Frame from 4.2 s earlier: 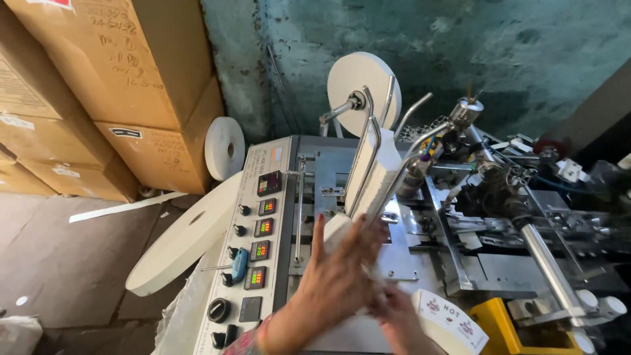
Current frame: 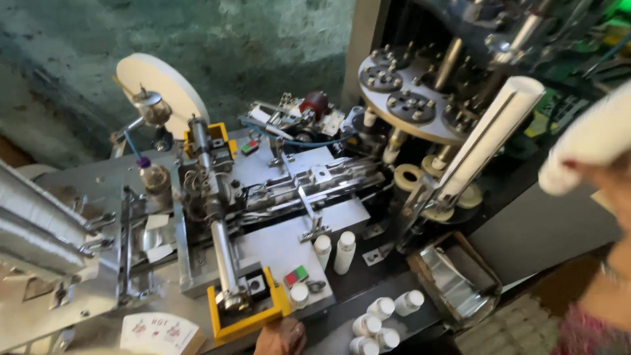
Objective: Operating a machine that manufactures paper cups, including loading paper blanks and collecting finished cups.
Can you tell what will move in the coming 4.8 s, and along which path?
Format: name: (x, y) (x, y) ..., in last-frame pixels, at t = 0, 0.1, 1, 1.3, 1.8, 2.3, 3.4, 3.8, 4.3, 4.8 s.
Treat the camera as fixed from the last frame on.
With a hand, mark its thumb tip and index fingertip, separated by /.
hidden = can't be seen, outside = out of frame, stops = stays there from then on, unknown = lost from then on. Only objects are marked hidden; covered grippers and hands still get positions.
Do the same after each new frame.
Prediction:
long stack of white paper cups: hidden (571, 194) (337, 267) stops
long stack of white paper cups: (490, 135) (490, 135) (490, 135) (490, 135) (490, 135) (567, 56) (366, 269) stops
left hand: (300, 332)/(295, 333) (304, 338)/(298, 338) (305, 343)/(300, 342) (306, 344)/(301, 343) (305, 347)/(300, 346) (302, 341)/(298, 342) (304, 342)/(300, 339) (304, 345)/(301, 342) outside outside

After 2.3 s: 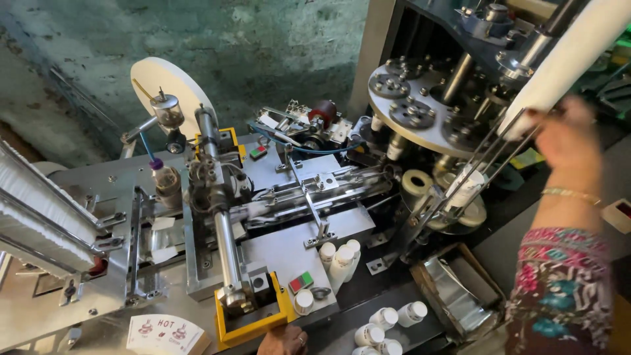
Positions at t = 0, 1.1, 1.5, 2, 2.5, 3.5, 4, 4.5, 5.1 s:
long stack of white paper cups: (567, 64) (366, 271) stops
left hand: (301, 343)/(297, 343) (303, 343)/(299, 340) (304, 346)/(300, 342) outside outside outside unknown
right hand: (533, 114)/(544, 92) (378, 269)/(383, 252) (391, 262)/(394, 244) (423, 310)/(420, 297) (209, 343)/(207, 323) outside outside outside (205, 328)/(204, 310)

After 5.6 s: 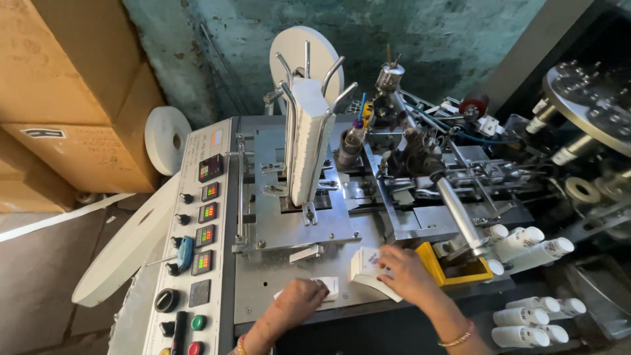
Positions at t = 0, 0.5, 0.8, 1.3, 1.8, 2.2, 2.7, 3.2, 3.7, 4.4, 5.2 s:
stack of printed cup blanks: (317, 289) (301, 297) (301, 297) (301, 297) (301, 297) (301, 297) (309, 296) (302, 295) (302, 295) (302, 295) (312, 293)
thin bundle of printed cup blanks: (373, 260) (382, 256) (335, 325) (325, 335) (325, 320) (316, 296) hidden hidden hidden hidden hidden
thin bundle of printed cup blanks: hidden hidden hidden hidden hidden hidden (380, 269) (337, 323) (329, 344) (320, 320) hidden
left hand: (324, 291)/(319, 294) (341, 304)/(338, 312) (332, 339)/(332, 326) (331, 354)/(326, 336) (316, 329)/(317, 319) (325, 310)/(313, 293) (312, 312)/(301, 291) (334, 344)/(336, 338) outside (320, 334)/(319, 319) (313, 307)/(300, 283)
right hand: (380, 277)/(384, 264) (383, 278)/(388, 268) (353, 334)/(356, 323) (342, 344)/(333, 332) (343, 323)/(331, 313) (331, 291)/(321, 278) (385, 283)/(385, 269) (354, 346)/(353, 329) (352, 354)/(341, 343) (319, 314)/(332, 310) (386, 283)/(386, 270)

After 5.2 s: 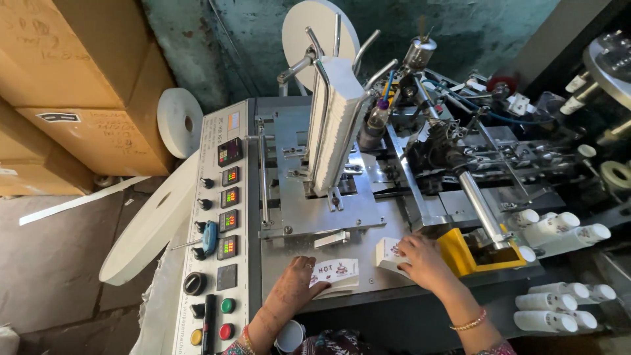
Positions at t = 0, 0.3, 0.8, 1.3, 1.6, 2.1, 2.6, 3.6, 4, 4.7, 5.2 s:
stack of printed cup blanks: (330, 273) (332, 278) (332, 278) (332, 278) (332, 278) (332, 278) (333, 272) (325, 268) (325, 268) (329, 277) (328, 293)
thin bundle of printed cup blanks: (396, 251) (404, 251) (349, 317) (344, 321) (340, 323) (335, 263) hidden hidden hidden hidden hidden
thin bundle of printed cup blanks: hidden hidden hidden hidden hidden hidden (396, 251) (360, 293) (344, 312) (326, 255) hidden
left hand: (327, 287)/(314, 264) (335, 284)/(334, 284) (345, 330)/(344, 325) (350, 337)/(349, 313) (344, 332)/(344, 314) (334, 278)/(327, 272) (327, 280)/(314, 261) (352, 344)/(342, 334) (352, 330)/(350, 307) (326, 270)/(319, 261) (324, 307)/(320, 273)
right hand: (400, 265)/(401, 252) (406, 274)/(409, 262) (367, 325)/(362, 315) (350, 328)/(353, 312) (334, 306)/(350, 310) (347, 268)/(343, 254) (401, 265)/(399, 250) (369, 333)/(364, 324) (346, 312)/(355, 302) (338, 267)/(337, 249) (340, 309)/(338, 277)

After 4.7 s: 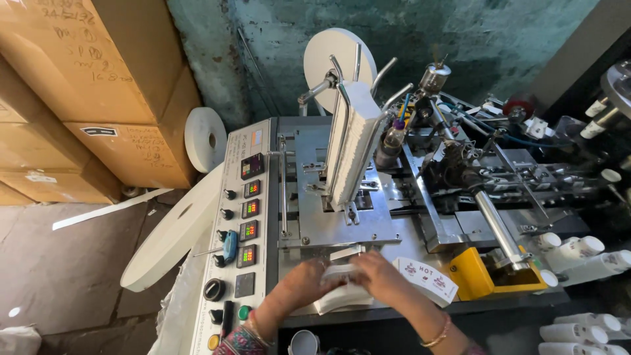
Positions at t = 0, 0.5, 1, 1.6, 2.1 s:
stack of printed cup blanks: (343, 293) (341, 311) (342, 295) (345, 293) (325, 203)
left hand: (340, 286)/(333, 277) (336, 325)/(334, 290) (324, 296)/(331, 270) (321, 298)/(328, 272) (350, 247)/(349, 212)
right hand: (352, 283)/(352, 265) (353, 327)/(352, 295) (360, 301)/(351, 272) (351, 322)/(353, 270) (350, 265)/(353, 235)

